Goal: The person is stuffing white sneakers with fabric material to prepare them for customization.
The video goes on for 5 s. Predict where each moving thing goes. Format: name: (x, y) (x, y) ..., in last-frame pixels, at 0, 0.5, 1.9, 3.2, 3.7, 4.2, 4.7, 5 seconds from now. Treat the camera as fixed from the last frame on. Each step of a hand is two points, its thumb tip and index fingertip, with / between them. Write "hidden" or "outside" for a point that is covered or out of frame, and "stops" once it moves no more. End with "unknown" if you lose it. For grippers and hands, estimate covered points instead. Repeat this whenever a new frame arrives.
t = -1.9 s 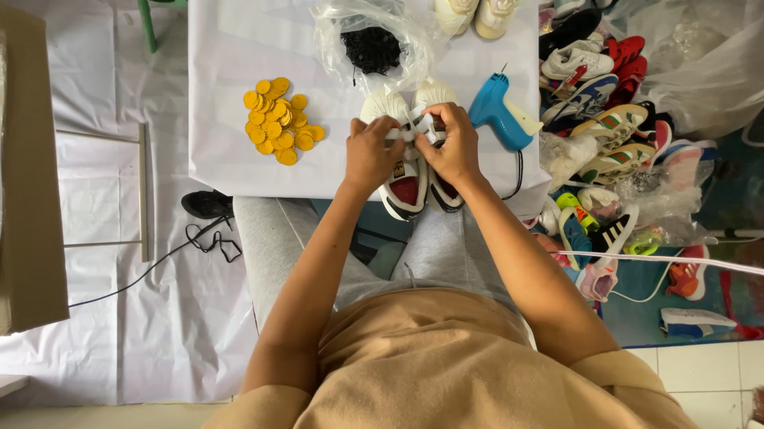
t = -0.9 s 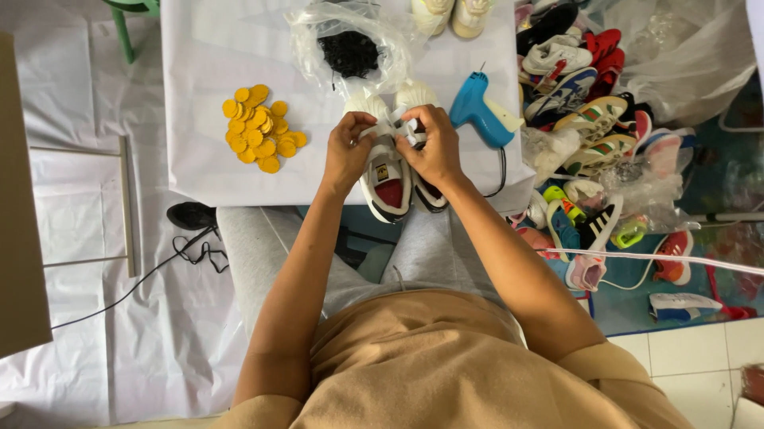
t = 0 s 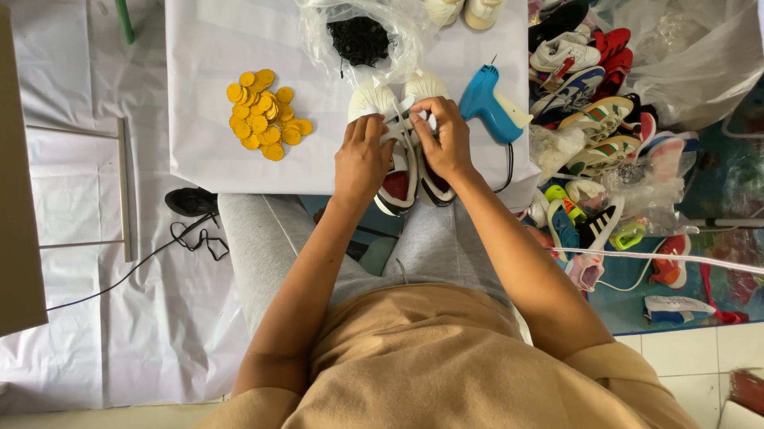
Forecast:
white sneaker with black stripes and velcro straps: (387, 149) (388, 147) (382, 142) (385, 145) (384, 146) (387, 147) (365, 158) (439, 165)
left hand: (390, 142)/(383, 134) (386, 139)/(378, 133) (378, 174)/(384, 144) (378, 149)/(381, 146) (373, 152)/(378, 150) (369, 151)/(386, 135) (349, 182)/(362, 157) (369, 209)/(360, 189)
right hand: (412, 115)/(414, 111) (421, 114)/(416, 106) (395, 149)/(394, 144) (434, 130)/(429, 121) (435, 129)/(432, 120) (524, 102)/(490, 91) (565, 135)/(558, 135) (540, 130)/(533, 130)

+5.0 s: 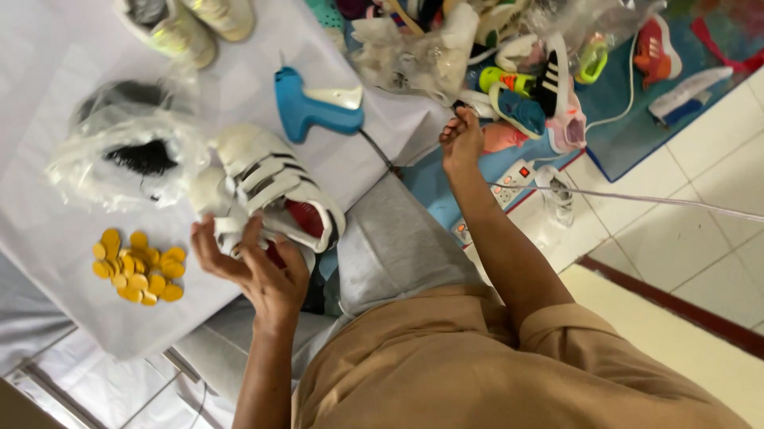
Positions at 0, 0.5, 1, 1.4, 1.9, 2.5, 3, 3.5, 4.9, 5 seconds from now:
clear plastic bag of stuffing: (434, 60) (434, 60) (437, 58) (505, 118) (539, 231) (484, 241) (490, 223) (579, 134) (501, 104) (501, 104)
crumpled wad of printed stuffing paper: hidden hidden (417, 68) (451, 107) (469, 162) (457, 200) (465, 197) (426, 175) (389, 185) (365, 185)
left hand: (271, 234)/(255, 217) (385, 177)/(387, 165) (382, 179)/(386, 166) (402, 187)/(416, 181) (454, 211)/(471, 165) (443, 202)/(437, 189) (471, 225)/(464, 175) (432, 167)/(408, 132) (394, 176)/(354, 145) (370, 170)/(331, 138)
right hand: (464, 110)/(458, 110) (405, 96)/(403, 95) (466, 51)/(469, 51) (538, 98)/(551, 76) (538, 166)/(532, 139) (496, 185)/(472, 190) (512, 178)/(492, 173) (665, 132)/(687, 120) (517, 132)/(521, 128) (463, 129)/(463, 122)

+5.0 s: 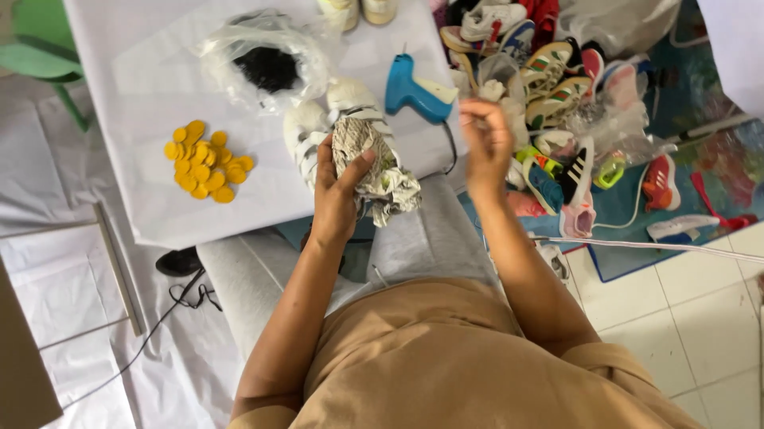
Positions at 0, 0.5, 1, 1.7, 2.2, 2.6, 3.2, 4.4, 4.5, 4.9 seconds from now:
crumpled wad of printed stuffing paper: (371, 167) (291, 199) (327, 183) (338, 179) (330, 180) (334, 191) (335, 183) (324, 182) stops
left hand: (377, 148)/(338, 124) (286, 186)/(247, 180) (337, 193)/(288, 149) (364, 208)/(302, 143) (310, 181)/(284, 153) (331, 185)/(308, 170) (304, 178)/(293, 154) (284, 185)/(274, 162) (283, 183)/(274, 161) (279, 180)/(271, 164)
right hand: (464, 113)/(463, 107) (300, 225)/(295, 188) (352, 182)/(352, 176) (360, 188)/(368, 158) (370, 174)/(370, 171) (337, 221)/(335, 161) (382, 170)/(369, 150) (357, 182)/(357, 167) (347, 193)/(358, 165) (350, 186)/(360, 166)

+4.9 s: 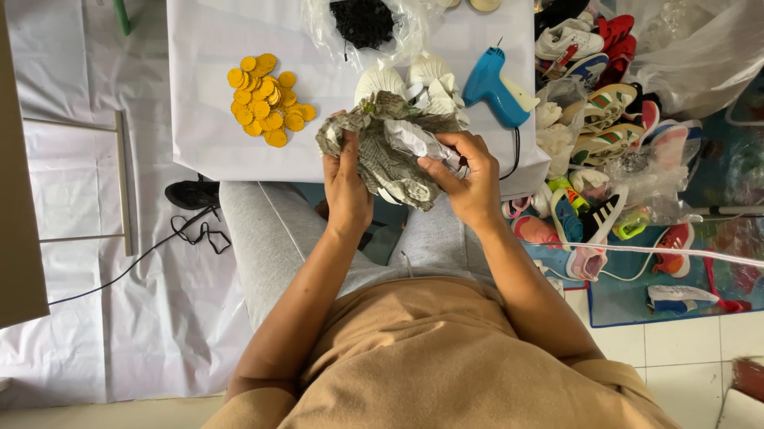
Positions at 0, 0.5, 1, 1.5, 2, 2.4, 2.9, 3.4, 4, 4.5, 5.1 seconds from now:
crumpled wad of printed stuffing paper: (392, 147) (386, 150) (390, 150) (403, 162) (407, 169) (410, 171) (400, 163) (400, 161) (390, 167) (423, 184) (437, 196)
left hand: (353, 136)/(343, 118) (395, 155)/(353, 116) (412, 165)/(365, 114) (414, 163)/(384, 121) (401, 170)/(389, 130) (403, 189)/(399, 140) (393, 189)/(386, 132) (420, 193)/(386, 130) (397, 175)/(366, 134) (423, 189)/(407, 136) (447, 207)/(438, 147)
right hand: (420, 160)/(435, 142) (398, 179)/(402, 153) (403, 178)/(407, 164) (393, 194)/(414, 141) (409, 188)/(417, 117) (418, 186)/(419, 126) (417, 164)/(410, 155) (415, 175)/(411, 155) (414, 183)/(411, 142) (422, 189)/(422, 141) (446, 148)/(429, 155)

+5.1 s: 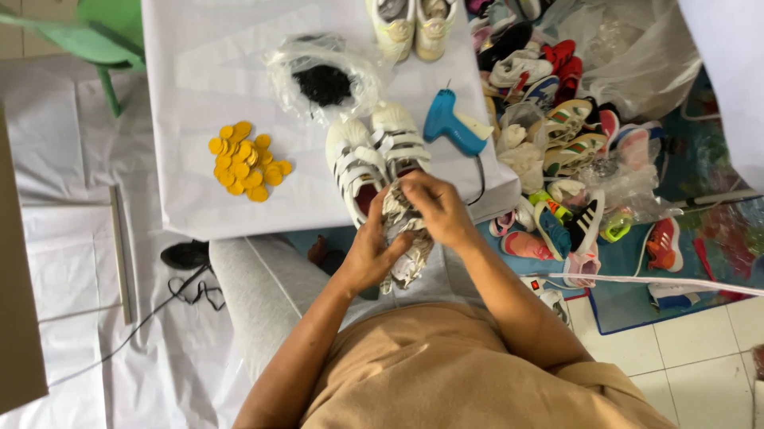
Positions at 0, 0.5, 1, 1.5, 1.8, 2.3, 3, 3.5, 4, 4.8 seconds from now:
crumpled wad of printed stuffing paper: (403, 229) (402, 226) (388, 219) (390, 205) (388, 204) (390, 196) (396, 186) (389, 191) stops
left hand: (414, 237)/(398, 184) (403, 228)/(391, 180) (373, 216)/(384, 180) (367, 215)/(392, 196) (364, 219)/(390, 199) (385, 215)/(372, 176) (356, 206)/(359, 200) (364, 216)/(361, 208) (373, 209)/(361, 190) (385, 216)/(375, 185)
right hand: (403, 185)/(390, 192) (387, 214)/(388, 186) (387, 212)/(381, 194) (389, 220)/(382, 184) (380, 226)/(376, 185) (382, 216)/(385, 178) (385, 199)/(392, 178) (374, 198)/(385, 170) (387, 191)/(403, 159) (386, 196)/(402, 155)

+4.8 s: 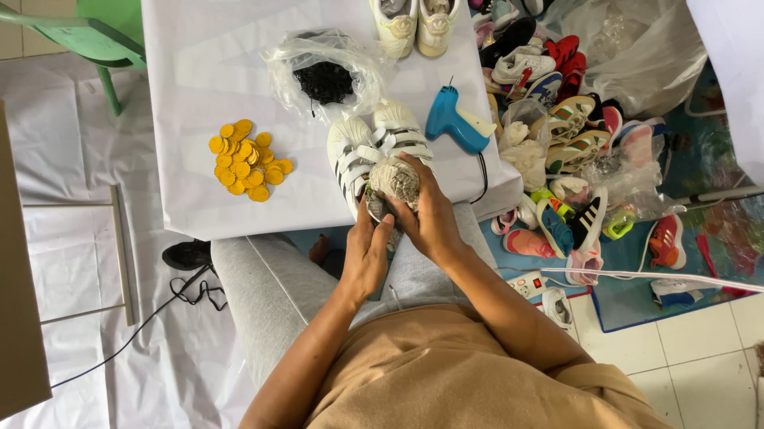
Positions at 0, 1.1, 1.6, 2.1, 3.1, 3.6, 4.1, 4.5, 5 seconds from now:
crumpled wad of printed stuffing paper: (392, 187) (373, 188) (380, 195) (402, 200) (400, 214) (395, 207) (399, 206) (401, 204) (393, 198)
left hand: (388, 216)/(377, 184) (381, 211)/(352, 180) (373, 204)/(363, 171) (396, 222)/(377, 181) (374, 211)/(372, 229) (371, 212)/(371, 226) (375, 210)/(371, 224) (377, 216)/(374, 227) (372, 214)/(376, 220)
right hand: (388, 196)/(405, 154) (376, 219)/(386, 167) (385, 225)/(397, 160) (378, 214)/(392, 172) (385, 223)/(379, 187) (381, 206)/(376, 176) (376, 214)/(380, 178) (381, 205)/(383, 179) (375, 196)/(385, 175)

